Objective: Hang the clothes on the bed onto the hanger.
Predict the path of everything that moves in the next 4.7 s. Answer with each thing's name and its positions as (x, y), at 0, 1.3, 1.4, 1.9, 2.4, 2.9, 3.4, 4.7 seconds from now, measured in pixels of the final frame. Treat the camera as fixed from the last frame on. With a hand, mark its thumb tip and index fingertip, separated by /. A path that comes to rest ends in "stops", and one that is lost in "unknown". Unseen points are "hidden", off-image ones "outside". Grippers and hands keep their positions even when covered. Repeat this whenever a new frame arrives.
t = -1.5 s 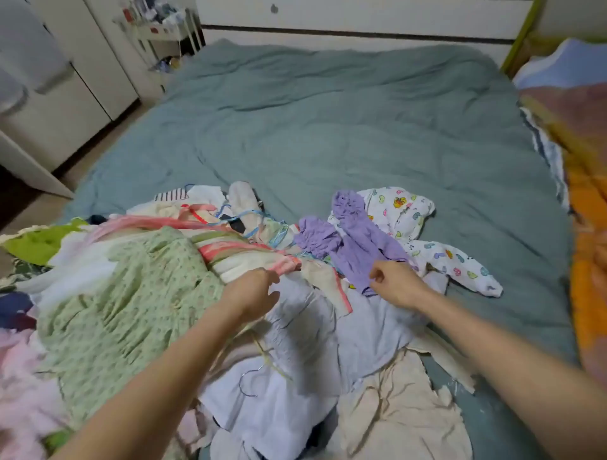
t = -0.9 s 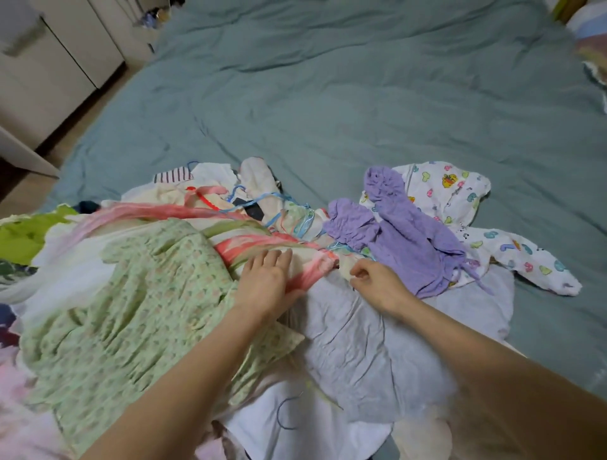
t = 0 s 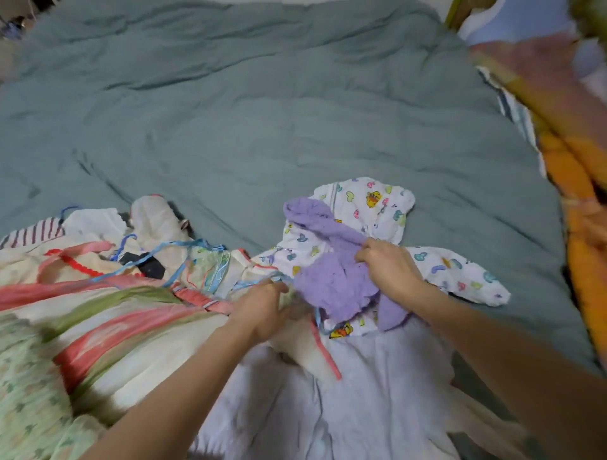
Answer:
purple garment: (340, 270) (606, 295) stops
white cartoon-print garment on hanger: (375, 223) (358, 253) (357, 252) (383, 263) (446, 304) (452, 316) (458, 343) (563, 346)
left hand: (294, 303)/(289, 289) (319, 340)/(308, 328) (319, 326)/(312, 308) (379, 307)/(369, 313) (521, 269)/(501, 298) outside outside (409, 360)/(417, 376)
right hand: (375, 260)/(354, 255) (352, 324)/(347, 311) (367, 311)/(353, 298) (452, 304)/(474, 299) (602, 253)/outside outside outside (535, 352)/(524, 352)

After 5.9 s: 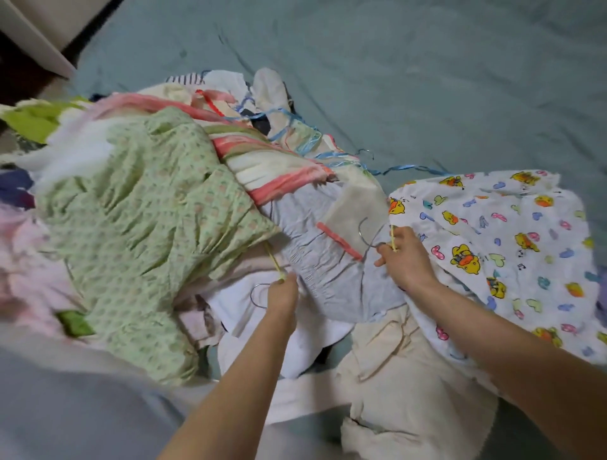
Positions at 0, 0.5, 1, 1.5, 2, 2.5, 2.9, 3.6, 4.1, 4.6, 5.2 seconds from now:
white cartoon-print garment on hanger: (503, 251) (550, 293) outside outside outside outside outside (359, 286) (218, 219) (213, 231) (267, 284)
light gray pants on hanger: (327, 261) (371, 282) outside outside outside outside outside (277, 227) (145, 267) (141, 276) (184, 216)
green floral dress on hanger: (147, 228) (147, 228) (147, 228) (147, 228) (147, 228) (147, 228) (147, 228) (147, 228) (157, 233) (163, 240) (132, 177)
left hand: (294, 274)/(300, 284) (303, 200)/(322, 213) outside/(536, 146) unknown
right hand: (381, 244)/(387, 235) (484, 193)/(460, 196) outside outside outside outside outside (224, 117)/(217, 122) (123, 182)/(116, 188) (120, 193)/(121, 196) (175, 49)/(136, 28)

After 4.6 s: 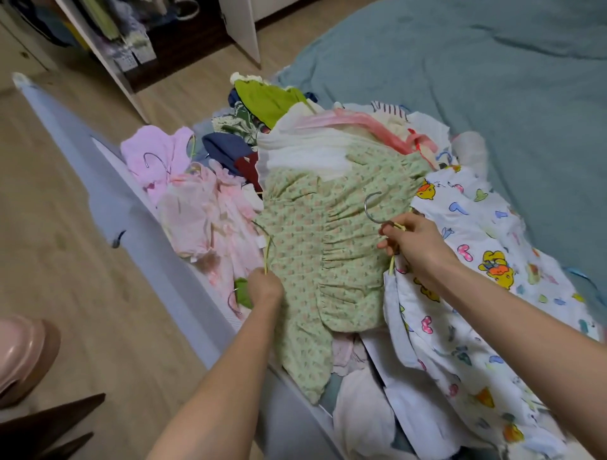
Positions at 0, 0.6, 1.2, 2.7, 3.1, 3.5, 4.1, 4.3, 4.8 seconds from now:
white cartoon-print garment on hanger: (493, 318) outside hidden outside outside outside outside outside outside
light gray pants on hanger: (398, 322) outside hidden outside outside outside outside outside outside
green floral dress on hanger: (327, 251) (560, 278) hidden outside outside hidden outside outside outside
pink-green striped dress with blue ribbons: (341, 133) (341, 133) (341, 133) (341, 133) (341, 133) (341, 133) (341, 133) (341, 133) (409, 209)
left hand: (265, 276)/(273, 280) (558, 145)/(485, 167) unknown
right hand: (386, 226)/(382, 229) outside unknown

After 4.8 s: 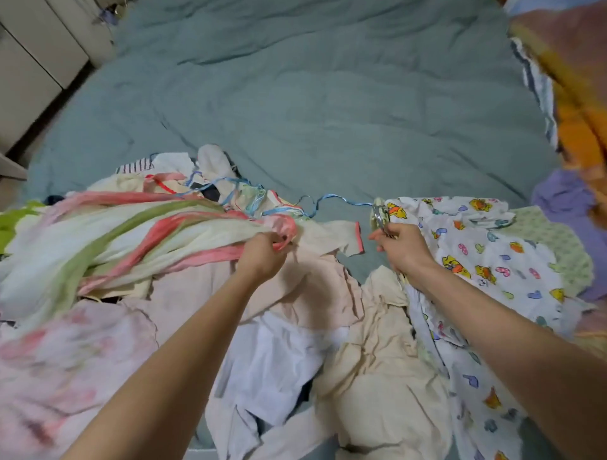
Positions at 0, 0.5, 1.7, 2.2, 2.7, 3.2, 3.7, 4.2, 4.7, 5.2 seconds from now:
white cartoon-print garment on hanger: (484, 280) (412, 231) (403, 201) (419, 236) outside outside (450, 432) (334, 357) (273, 344) (120, 354)
light gray pants on hanger: (425, 327) hidden (342, 234) (398, 232) outside outside (393, 395) (276, 339) (209, 347) (60, 365)
green floral dress on hanger: (545, 242) (452, 196) hidden (392, 123) (573, 327) (531, 378) (330, 277) (236, 230) (304, 263) (170, 289)
pink-green striped dress with blue ribbons: (180, 237) (195, 244) (232, 261) (268, 183) (379, 203) (347, 328) (314, 332) (263, 309) (236, 326) (174, 339)
left hand: (294, 248)/(287, 249) (260, 228)/(251, 229) (286, 181)/(282, 185) (279, 42)/(275, 63) outside (348, 436)/outside (188, 377)/(169, 413) (113, 279)/(96, 306) (99, 287)/(98, 295) outside
right hand: (377, 234)/(370, 236) (327, 207)/(323, 210) (335, 184)/(331, 186) (391, 130)/(383, 140) outside (541, 212)/(541, 245) (333, 227)/(347, 250) (230, 201)/(231, 214) (137, 239)/(142, 247) outside

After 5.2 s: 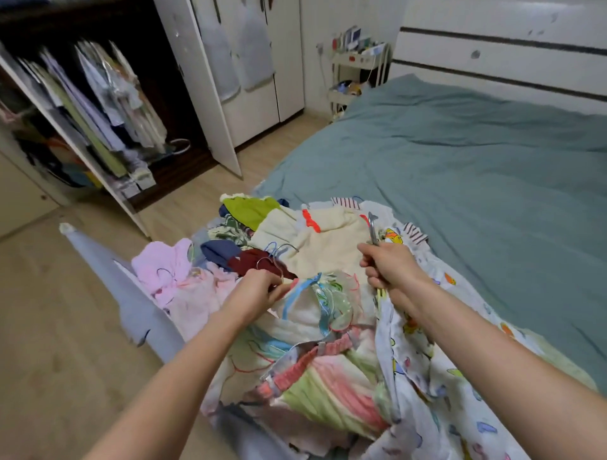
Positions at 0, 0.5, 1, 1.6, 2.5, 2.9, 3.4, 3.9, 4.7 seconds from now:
white cartoon-print garment on hanger: (455, 379) (347, 286) (318, 282) (306, 289) (373, 290) (419, 297) (447, 367) (421, 358) (482, 328)
light gray pants on hanger: (386, 356) (291, 312) (283, 276) (253, 299) (337, 264) (410, 256) (433, 321) (405, 300) (462, 310)
green floral dress on hanger: (560, 360) (378, 324) (270, 302) (354, 253) (339, 165) (377, 116) (429, 158) (427, 156) (420, 268)
pink-green striped dress with blue ribbons: (318, 356) (257, 326) (245, 289) (220, 314) (301, 280) (358, 301) (372, 346) (345, 319) (336, 260)
pale pink floral dress on hanger: (204, 304) (204, 304) (204, 304) (223, 312) (253, 264) (283, 256) (323, 289) (314, 294) (285, 270)
left hand: (294, 281)/(268, 297) (250, 285)/(244, 290) (255, 237)/(258, 240) (189, 276)/(188, 278) (218, 160)/(226, 165) (309, 127)/(315, 134) (396, 171)/(386, 178) (401, 206)/(381, 220) (378, 132)/(383, 132)
right hand: (359, 247)/(363, 253) (298, 240)/(296, 242) (267, 220)/(272, 217) (243, 247)/(251, 237) (322, 188)/(326, 183) (369, 160)/(378, 151) (415, 198)/(429, 191) (397, 191)/(411, 185) (478, 178)/(464, 167)

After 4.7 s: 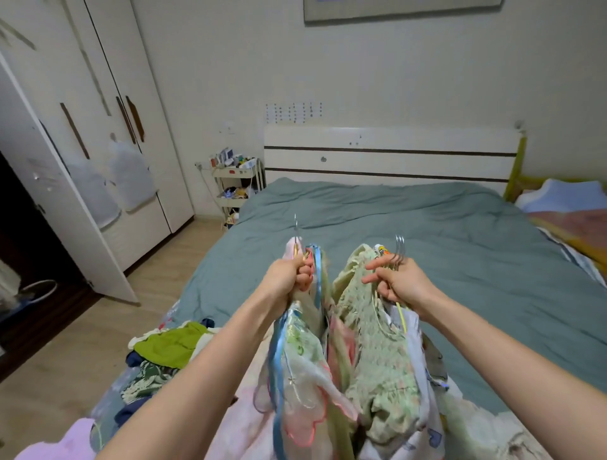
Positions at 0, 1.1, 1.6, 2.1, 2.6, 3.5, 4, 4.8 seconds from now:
white cartoon-print garment on hanger: (436, 389) (310, 369) (256, 412) (254, 329) (14, 357) outside outside (41, 192)
light gray pants on hanger: (417, 379) (295, 355) (219, 410) (241, 349) outside outside outside hidden
green floral dress on hanger: (375, 356) (263, 331) (237, 327) (218, 325) outside outside outside (22, 190)
pink-green striped dress with blue ribbons: (308, 379) (134, 334) (119, 393) (99, 366) outside outside outside (20, 205)
pale pink floral dress on hanger: (249, 408) (14, 316) (18, 359) outside outside outside outside outside
left hand: (303, 257)/(309, 258) (14, 203)/(43, 200) (90, 271)/(110, 275) (92, 277)/(104, 282) outside outside outside outside
right hand: (381, 272)/(371, 268) (270, 244)/(250, 248) (246, 270)/(239, 272) (211, 258)/(208, 260) outside outside outside outside/(0, 174)

